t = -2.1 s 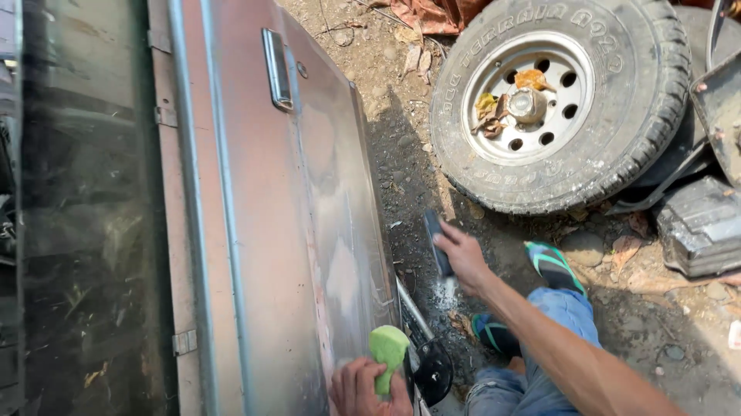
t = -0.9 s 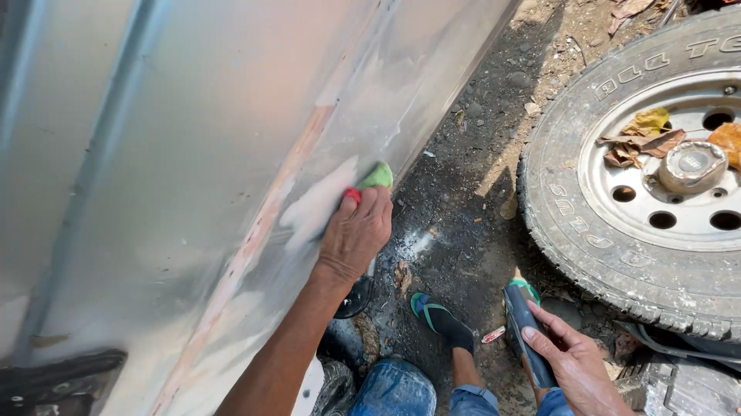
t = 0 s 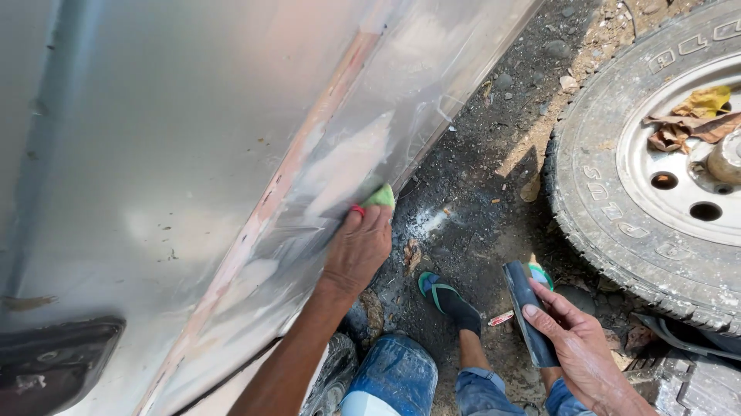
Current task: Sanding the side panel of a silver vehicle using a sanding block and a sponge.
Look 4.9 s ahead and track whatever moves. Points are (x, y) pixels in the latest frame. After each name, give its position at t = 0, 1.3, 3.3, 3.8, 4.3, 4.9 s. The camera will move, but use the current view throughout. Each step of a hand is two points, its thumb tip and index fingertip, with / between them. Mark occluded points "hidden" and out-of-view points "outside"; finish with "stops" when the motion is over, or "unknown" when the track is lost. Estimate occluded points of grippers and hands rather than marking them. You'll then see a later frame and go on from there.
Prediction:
green sponge: (381, 199) (505, 347) hidden hidden (390, 345) (378, 371)
black sanding block: (530, 312) (506, 302) hidden hidden (393, 344) (375, 321)
left hand: (363, 220)/(372, 209) (299, 264)/(321, 219) unknown
right hand: (531, 314)/(528, 285) (523, 302)/(501, 285) unknown

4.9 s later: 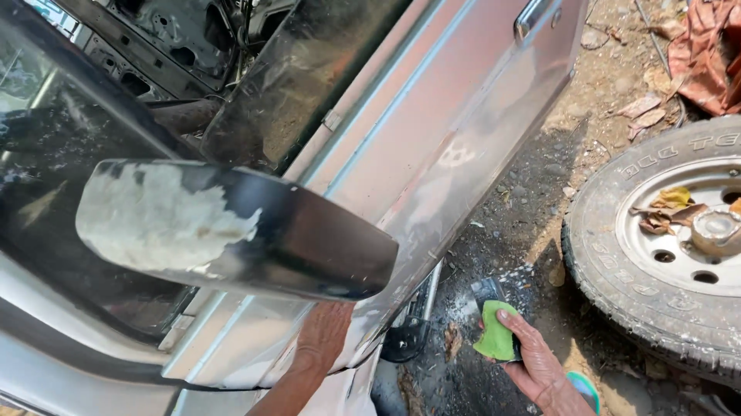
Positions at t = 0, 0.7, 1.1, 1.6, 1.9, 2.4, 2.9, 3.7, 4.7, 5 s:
green sponge: (497, 332) (422, 276) (439, 254) (478, 260) (427, 228) (366, 260) (388, 190) (335, 148) (354, 136) (366, 129)
black sanding block: (492, 303) (446, 257) (467, 235) (504, 248) (456, 211) (452, 187) (409, 228) (414, 221) (452, 176) (472, 159)
left hand: (350, 320)/(348, 292) (382, 339)/(393, 275) (425, 300)/(432, 221) (409, 246)/(436, 227) (433, 250)/(424, 219) (347, 287)/(367, 252) (375, 216)/(370, 178) (315, 138)/(308, 140) (335, 151)/(340, 124) (349, 153)/(354, 117)
right hand: (504, 316)/(492, 311) (431, 267)/(452, 261) (440, 241)/(467, 231) (488, 249)/(502, 250) (453, 218)/(457, 216) (435, 192)/(459, 185) (403, 223)/(428, 217) (409, 212)/(434, 205) (436, 182)/(459, 173) (453, 171)/(477, 164)

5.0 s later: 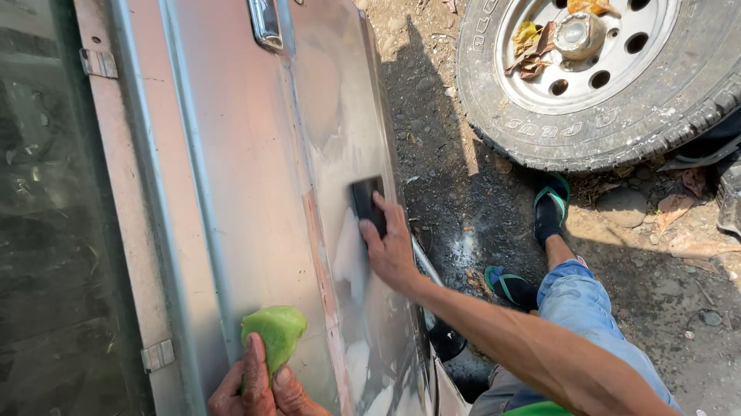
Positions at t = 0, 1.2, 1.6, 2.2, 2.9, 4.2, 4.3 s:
green sponge: (274, 333) (271, 334) (278, 332) (277, 329) (282, 333) (301, 299) (301, 297)
black sanding block: (369, 208) (340, 210) (334, 220) (338, 278) (345, 321) (354, 206) (355, 177)
left hand: (282, 367)/(256, 340) (275, 371)/(251, 341) (282, 365)/(262, 340) (284, 361)/(263, 334) (284, 365)/(268, 336) (302, 325)/(297, 304) (302, 325)/(297, 304)
right hand: (365, 234)/(376, 205) (334, 243)/(346, 208) (323, 265)/(338, 227) (316, 298)/(334, 254) (327, 328)/(340, 289) (347, 228)/(359, 195) (346, 221)/(358, 189)

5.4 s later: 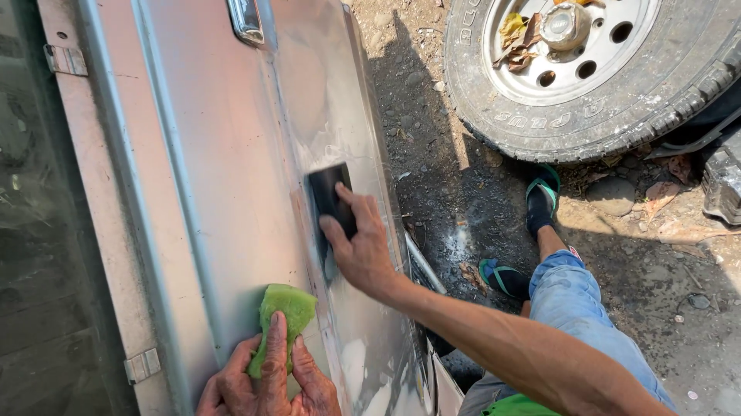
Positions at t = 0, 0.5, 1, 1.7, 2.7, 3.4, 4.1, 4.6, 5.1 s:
green sponge: (285, 315) (289, 309) (285, 312) (284, 309) (249, 301) (244, 291) (233, 303) (243, 301) (249, 301)
black sanding block: (331, 202) (347, 203) (372, 276) (360, 187) (380, 281) (372, 252) (364, 184) (361, 203) (369, 275)
left hand: (292, 344)/(280, 320) (291, 339)/(283, 314) (285, 339)/(274, 319) (289, 346)/(281, 319) (251, 344)/(245, 315) (245, 334)/(235, 307) (244, 343)/(223, 315) (248, 347)/(225, 327) (247, 336)/(228, 321)
right hand: (325, 230)/(335, 196) (342, 233)/(353, 200) (363, 284)/(371, 252) (355, 215)/(365, 188) (369, 283)/(375, 253) (367, 266)/(372, 235) (362, 211)/(369, 183) (358, 232)/(364, 201) (361, 281)/(365, 248)

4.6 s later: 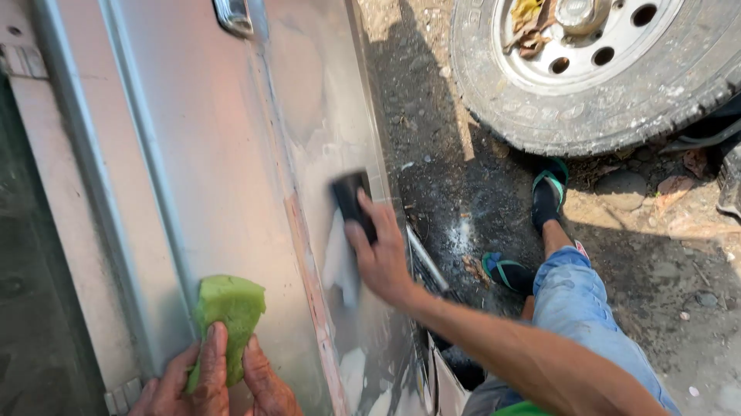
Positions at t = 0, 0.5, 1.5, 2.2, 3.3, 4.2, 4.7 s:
green sponge: (229, 314) (236, 313) (236, 311) (240, 314) (235, 323) (240, 318) (247, 320)
black sanding block: (354, 208) (364, 286) (341, 219) (351, 325) (328, 215) (332, 201) (344, 289)
left hand: (235, 363)/(210, 343) (234, 351)/(213, 336) (234, 344)/(208, 326) (253, 349)/(226, 330) (251, 343)/(232, 336) (257, 349)/(236, 334) (257, 339)/(234, 329)
right hand: (352, 239)/(357, 206) (355, 293)/(359, 257) (334, 245)/(340, 206) (339, 333)/(345, 292) (321, 224)/(334, 204) (326, 218)/(334, 198) (330, 291)/(340, 267)

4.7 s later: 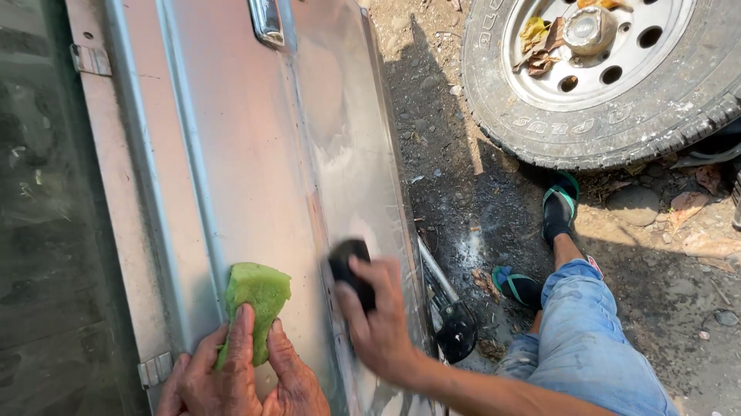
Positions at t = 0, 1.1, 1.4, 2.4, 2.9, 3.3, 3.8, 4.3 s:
black sanding block: (352, 276) (352, 172) (375, 238) (354, 153) (354, 180) (357, 182) (384, 250) (386, 255)
left hand: (266, 321)/(244, 307) (252, 361)/(248, 325) (261, 344)/(240, 319) unknown
right hand: (338, 278)/(348, 255) (349, 190)/(360, 170) (367, 245)/(376, 222) (350, 169)/(359, 151) (348, 203)/(358, 182) (351, 204)/(360, 183) (379, 255)/(383, 232) (377, 258)/(381, 237)

